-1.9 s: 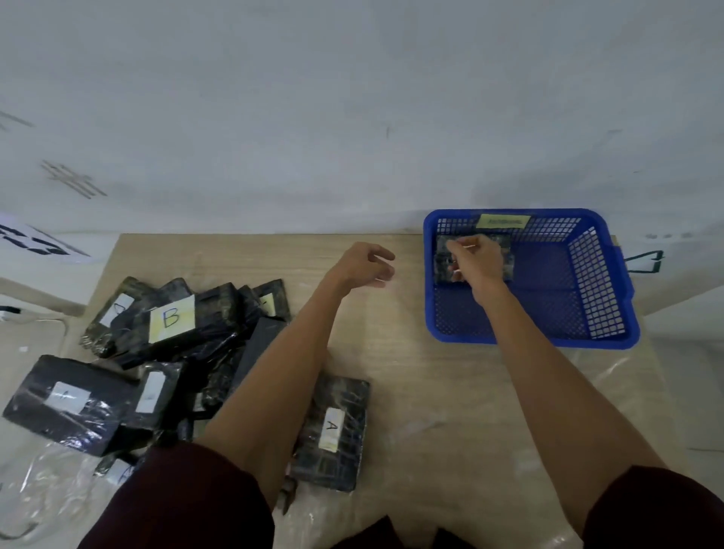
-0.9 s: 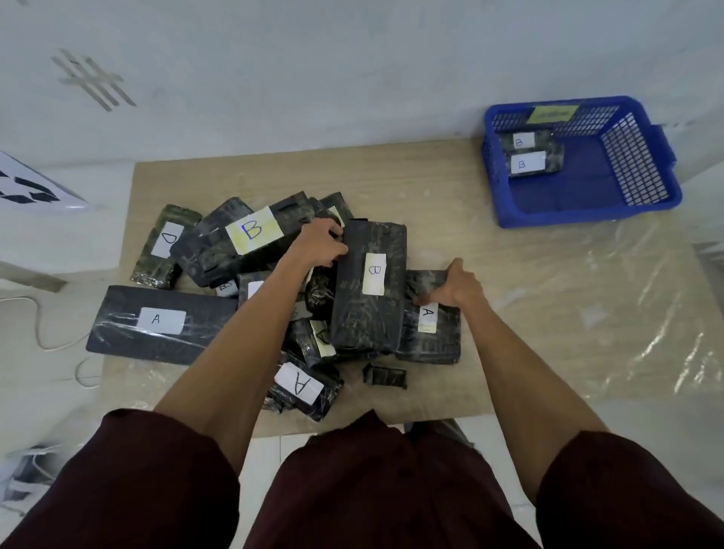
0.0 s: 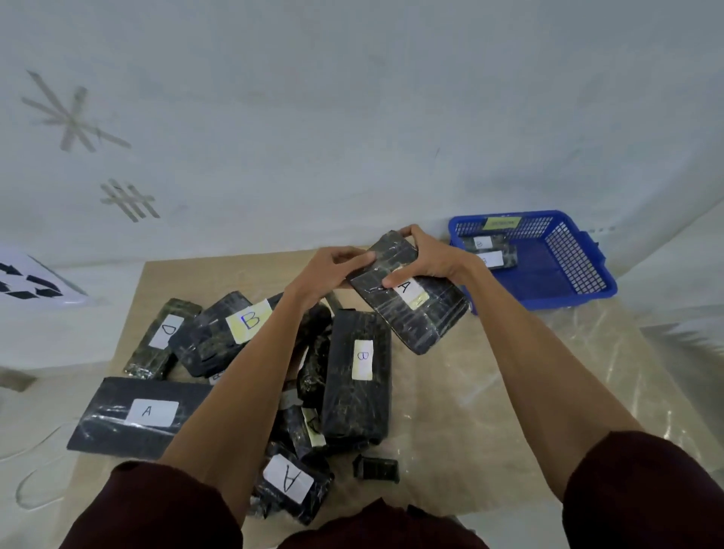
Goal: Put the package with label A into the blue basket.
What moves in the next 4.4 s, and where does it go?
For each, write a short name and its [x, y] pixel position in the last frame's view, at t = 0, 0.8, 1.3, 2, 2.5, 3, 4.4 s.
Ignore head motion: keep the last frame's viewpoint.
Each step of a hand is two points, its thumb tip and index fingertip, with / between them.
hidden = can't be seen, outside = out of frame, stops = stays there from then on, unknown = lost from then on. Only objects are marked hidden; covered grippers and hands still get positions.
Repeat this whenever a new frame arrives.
flat black package with label A: [408, 292] [394, 253] [425, 237] [435, 231] [434, 222] [422, 217] [424, 208]
left hand: [374, 255]/[375, 257] [382, 249]/[372, 245] [408, 235]/[395, 233] [425, 229]/[403, 217] [419, 210]/[400, 213] [394, 215]/[391, 219] [414, 196]/[372, 183]
right hand: [385, 285]/[393, 245] [402, 256]/[421, 234] [430, 235]/[448, 207] [454, 209]/[449, 209] [454, 205]/[453, 208] [439, 209]/[442, 209] [443, 205]/[452, 191]

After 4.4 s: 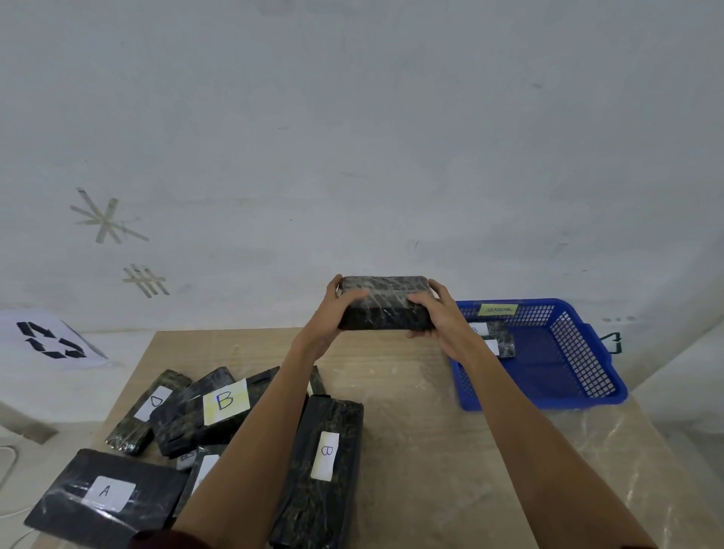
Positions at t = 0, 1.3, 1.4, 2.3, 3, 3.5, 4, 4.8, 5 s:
left hand: [374, 291]/[344, 274] [373, 303]/[350, 269] [374, 303]/[345, 269] [362, 297]/[354, 300] [373, 303]/[354, 304] [376, 302]/[356, 305] [361, 295]/[364, 290] [378, 297]/[369, 294] [377, 299]/[369, 298]
right hand: [406, 299]/[422, 284] [391, 303]/[423, 272] [392, 294]/[426, 282] [410, 297]/[414, 299] [399, 300]/[415, 295] [391, 338]/[406, 302] [399, 329]/[409, 308] [396, 328]/[400, 297] [396, 332]/[402, 304]

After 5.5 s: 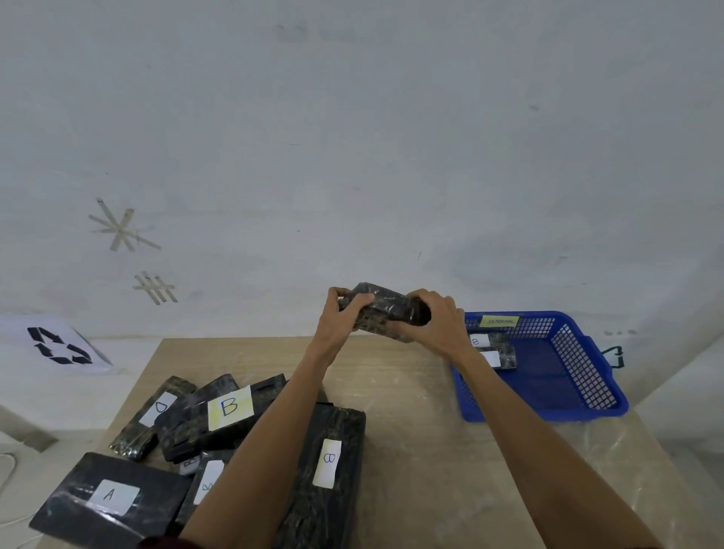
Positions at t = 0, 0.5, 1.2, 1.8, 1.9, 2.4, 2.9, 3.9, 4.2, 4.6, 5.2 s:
flat black package with label A: [385, 310] [387, 308] [388, 301] [394, 308] [393, 308] [402, 297] [411, 303] [509, 363] [505, 388] [493, 394] [495, 392]
left hand: [373, 291]/[356, 298] [351, 296]/[355, 305] [352, 303]/[362, 295] [366, 293]/[389, 303] [366, 294]/[388, 305] [383, 294]/[367, 300] [394, 316]/[369, 305] [455, 361]/[446, 353] [458, 363]/[446, 357] [457, 369]/[448, 360] [455, 369]/[448, 360]
right hand: [389, 322]/[406, 304] [403, 295]/[415, 290] [408, 292]/[410, 281] [396, 301]/[406, 299] [396, 302]/[406, 300] [419, 296]/[424, 282] [451, 305]/[454, 292] [544, 367]/[550, 344] [537, 387]/[537, 359] [526, 395]/[525, 368] [521, 394]/[530, 368]

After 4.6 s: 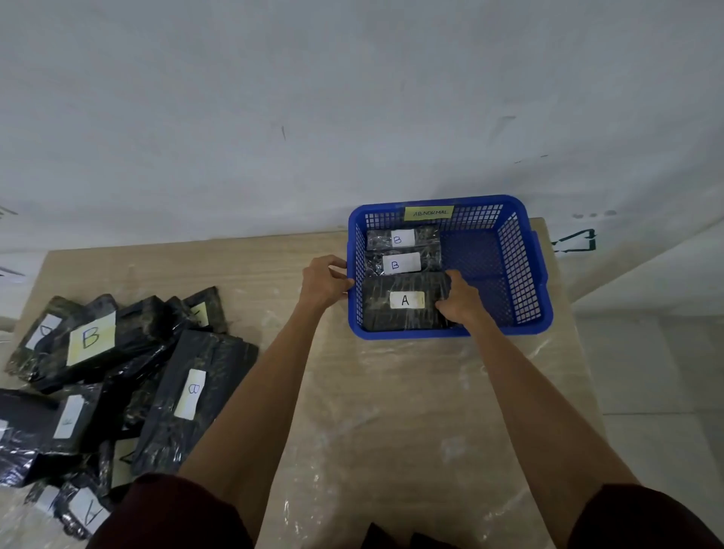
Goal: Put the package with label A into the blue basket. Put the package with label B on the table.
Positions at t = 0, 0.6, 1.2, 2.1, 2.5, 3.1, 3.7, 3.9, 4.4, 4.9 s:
large black box package with label B: [191, 402] [191, 402] [191, 402] [185, 405] [185, 404] [202, 415] [204, 346] [198, 336] [198, 317] [221, 304]
left hand: [350, 283]/[345, 271] [348, 283]/[344, 270] [224, 301]/[232, 292] [177, 345]/[192, 322] [195, 337]/[198, 334] [207, 344]/[208, 341] [165, 325]/[183, 324] [146, 327]/[175, 320] [177, 309]/[180, 286] [202, 299]/[187, 272]
right hand: [439, 304]/[449, 270] [431, 305]/[453, 272] [334, 286]/[336, 289] [208, 354]/[232, 395] [207, 373]/[213, 402] [250, 380]/[243, 401] [265, 351]/[278, 358] [263, 346]/[280, 343] [243, 313]/[281, 285] [245, 287]/[311, 251]

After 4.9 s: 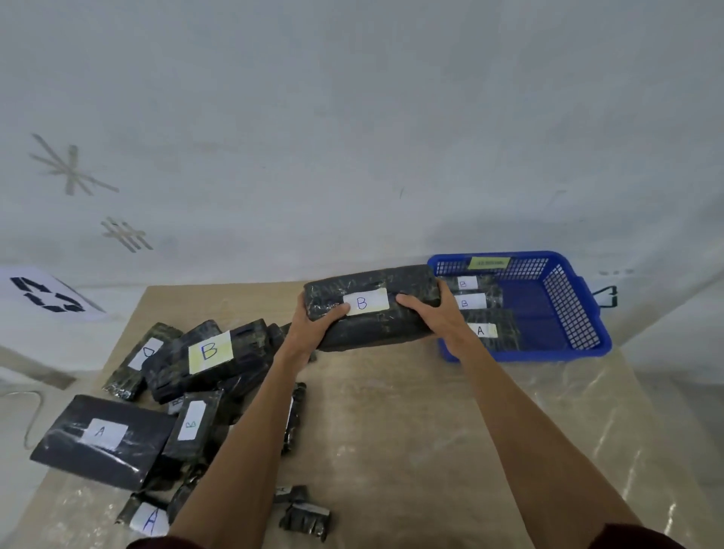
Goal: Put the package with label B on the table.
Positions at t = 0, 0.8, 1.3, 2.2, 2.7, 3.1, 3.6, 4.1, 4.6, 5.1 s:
large black box package with label B: [372, 307] [366, 281] [360, 277] [365, 286] [363, 278] [363, 276] [361, 274] [362, 273] [360, 275] [360, 279]
left hand: [348, 306]/[325, 290] [333, 268]/[321, 258] [327, 266]/[315, 255] [329, 271]/[330, 286] [343, 272]/[320, 260] [346, 269]/[318, 259] [345, 268]/[317, 254] [315, 234]/[335, 264] [317, 253]/[314, 245] [333, 273]/[313, 250]
right hand: [393, 293]/[424, 277] [406, 261]/[420, 255] [403, 258]/[415, 251] [404, 267]/[408, 257] [387, 268]/[411, 252] [385, 266]/[414, 248] [385, 265]/[412, 249] [402, 239]/[413, 238] [397, 257]/[407, 268] [393, 275]/[422, 256]

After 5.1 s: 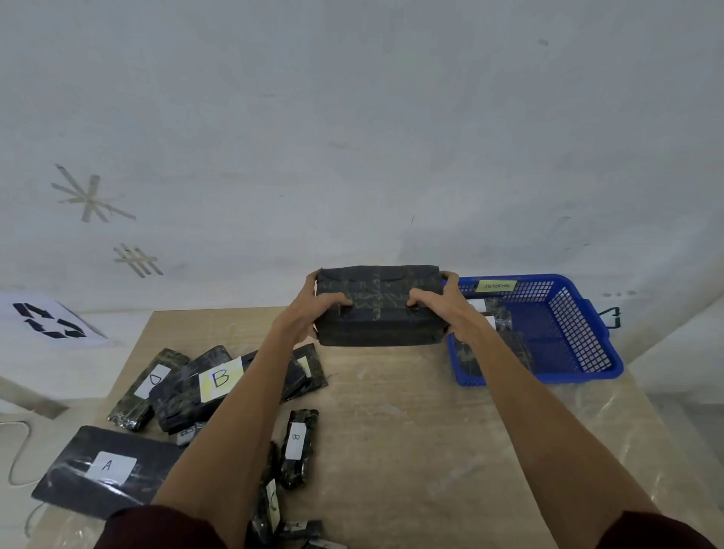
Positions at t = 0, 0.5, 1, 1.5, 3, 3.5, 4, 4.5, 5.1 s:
left hand: [351, 298]/[329, 275] [364, 295]/[327, 280] [363, 289]/[327, 275] [363, 292]/[330, 270] [365, 285]/[327, 280] [362, 284]/[326, 280] [376, 281]/[339, 270] [353, 258]/[343, 266] [367, 277]/[349, 265]
right hand: [410, 300]/[436, 280] [391, 289]/[430, 263] [392, 285]/[431, 259] [414, 250]/[424, 269] [397, 282]/[433, 271] [397, 284]/[426, 261] [385, 335]/[390, 268] [386, 340]/[406, 286] [388, 335]/[408, 286]

